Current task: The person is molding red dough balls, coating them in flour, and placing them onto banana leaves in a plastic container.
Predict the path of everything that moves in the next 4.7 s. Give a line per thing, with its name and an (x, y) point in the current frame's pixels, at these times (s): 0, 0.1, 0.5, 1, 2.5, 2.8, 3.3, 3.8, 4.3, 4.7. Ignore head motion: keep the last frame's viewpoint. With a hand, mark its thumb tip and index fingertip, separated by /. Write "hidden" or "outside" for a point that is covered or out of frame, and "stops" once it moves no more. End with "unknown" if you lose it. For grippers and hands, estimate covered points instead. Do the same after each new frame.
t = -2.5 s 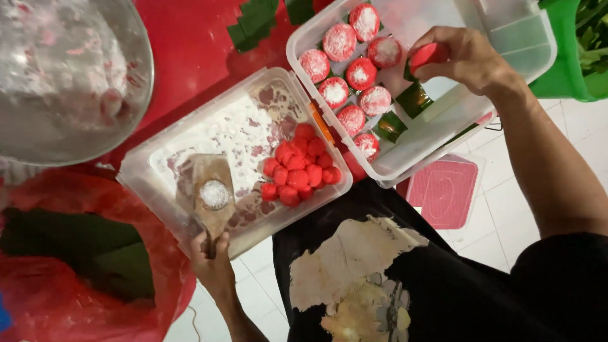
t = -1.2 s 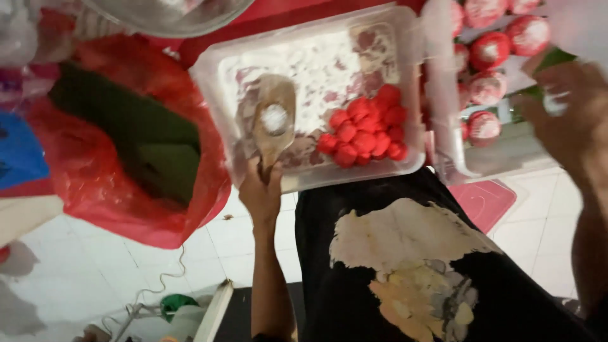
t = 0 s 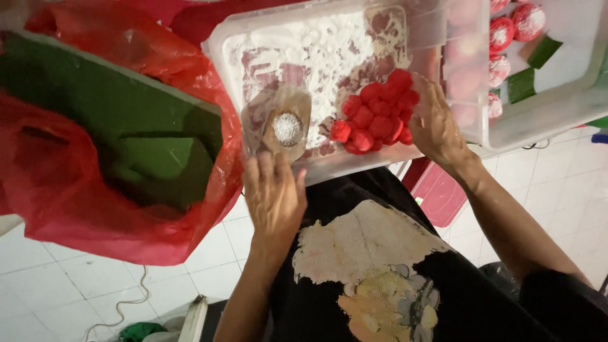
left hand: (305, 175)/(282, 158) (318, 154)/(301, 146) (381, 116)/(373, 87) (402, 113)/(385, 77) (405, 105)/(385, 81) (409, 98)/(387, 87) (400, 99)/(384, 90) (401, 93)/(386, 93) (403, 90)/(390, 91) (401, 84)/(387, 93)
right hand: (418, 117)/(410, 74) (410, 108)/(398, 75) (410, 64)/(384, 64) (392, 81)/(394, 75) (401, 95)/(386, 82) (397, 95)/(395, 82) (388, 93)/(389, 84) (389, 91)/(393, 85) (396, 90)/(391, 83) (393, 90)/(387, 81)

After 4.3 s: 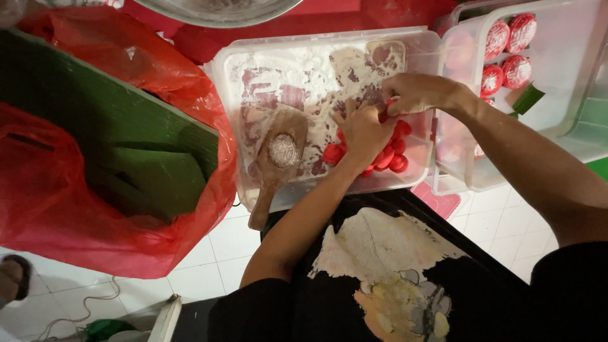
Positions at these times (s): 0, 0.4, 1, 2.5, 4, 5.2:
red dough ball: (390, 105) (389, 101) (377, 72) (358, 56) stops
left hand: (399, 118)/(386, 118) (397, 113)/(383, 119) (393, 118)/(387, 103) (357, 123)/(370, 88) (388, 137)/(386, 110) (387, 143)/(387, 105)
right hand: (392, 118)/(388, 109) (389, 117)/(384, 107) (378, 86)/(372, 80) (379, 132)/(366, 106) (402, 146)/(406, 137) (385, 155)/(394, 138)

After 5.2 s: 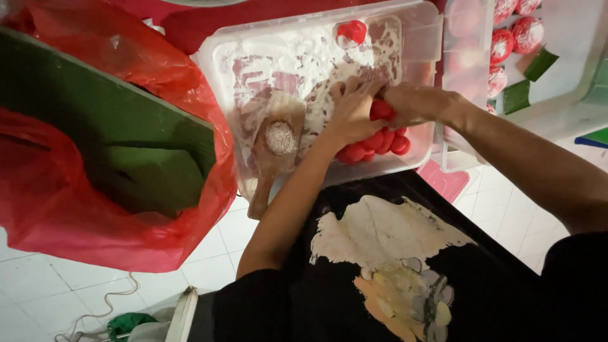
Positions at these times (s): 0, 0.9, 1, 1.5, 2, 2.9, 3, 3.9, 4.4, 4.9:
red dough ball: (382, 108) (391, 106) (391, 106) (389, 105) (391, 104) (378, 54) (382, 41) stops
left hand: (389, 123)/(387, 84) (393, 119)/(386, 91) (386, 121)/(386, 93) (386, 118)/(386, 101) (391, 114)/(393, 100) (375, 113)/(387, 96) (372, 110)/(395, 90) (328, 133)/(337, 111) (312, 143)/(310, 110) (341, 154)/(337, 130)
right hand: (387, 136)/(396, 118) (401, 119)/(405, 118) (397, 130)/(400, 121) (393, 127)/(397, 121) (403, 133)/(411, 123) (390, 50)/(382, 31) (395, 38)/(389, 24) (358, 146)/(349, 126) (317, 153)/(312, 138) (348, 154)/(338, 129)

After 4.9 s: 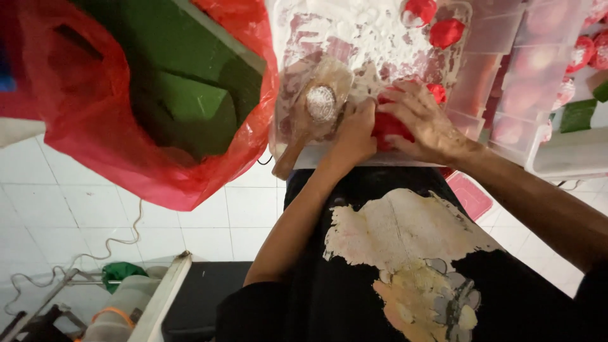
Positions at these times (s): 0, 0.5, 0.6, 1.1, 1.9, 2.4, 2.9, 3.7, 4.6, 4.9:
left hand: (373, 140)/(375, 113) (374, 134)/(371, 114) (375, 135)/(372, 113) (377, 133)/(372, 114) (378, 132)/(373, 110) (377, 132)/(368, 118) (370, 130)/(375, 115) (361, 141)/(369, 116) (362, 137)/(371, 110) (364, 128)/(368, 112)
right hand: (384, 137)/(379, 108) (380, 145)/(379, 114) (379, 142)/(380, 115) (381, 143)/(379, 110) (386, 142)/(381, 111) (387, 142)/(383, 113) (382, 141)/(380, 112) (378, 142)/(376, 126) stops

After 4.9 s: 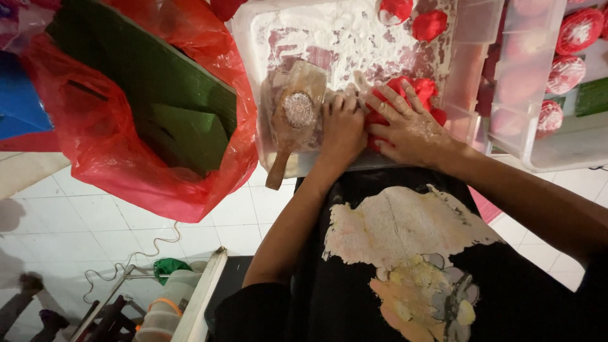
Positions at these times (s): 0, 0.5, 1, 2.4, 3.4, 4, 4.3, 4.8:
red dough ball: hidden hidden (350, 122) (357, 81) (365, 49) (368, 55) stops
left hand: (359, 130)/(361, 114) (352, 131)/(349, 114) (351, 132)/(348, 114) (368, 99)/(356, 68) (353, 94)/(349, 87) (360, 126)/(359, 117) (382, 139)/(373, 117) (389, 133)/(381, 106)
right hand: (372, 142)/(370, 128) (364, 125)/(362, 109) (356, 115)/(368, 120) (364, 91)/(365, 64) (365, 68)/(347, 50) (395, 99)/(398, 71) (398, 135)/(394, 105) (410, 126)/(415, 88)

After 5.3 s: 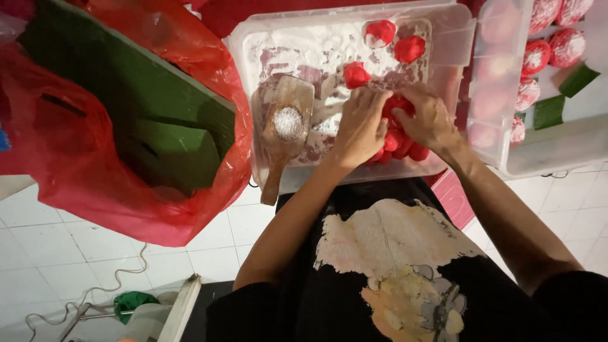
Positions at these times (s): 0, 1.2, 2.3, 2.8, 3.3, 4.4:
red dough ball: (400, 105) (404, 105) (408, 109) (410, 108) (412, 104) (415, 100)
left hand: (382, 120)/(390, 95) (395, 127)/(395, 99) (393, 120)/(392, 104) (392, 119)/(395, 113) (399, 127)/(395, 112) (414, 128)/(397, 119)
right hand: (395, 110)/(391, 93) (393, 118)/(397, 108) (396, 128)/(401, 99) (406, 116)/(405, 104) (400, 123)/(400, 110) (410, 117)/(408, 103)

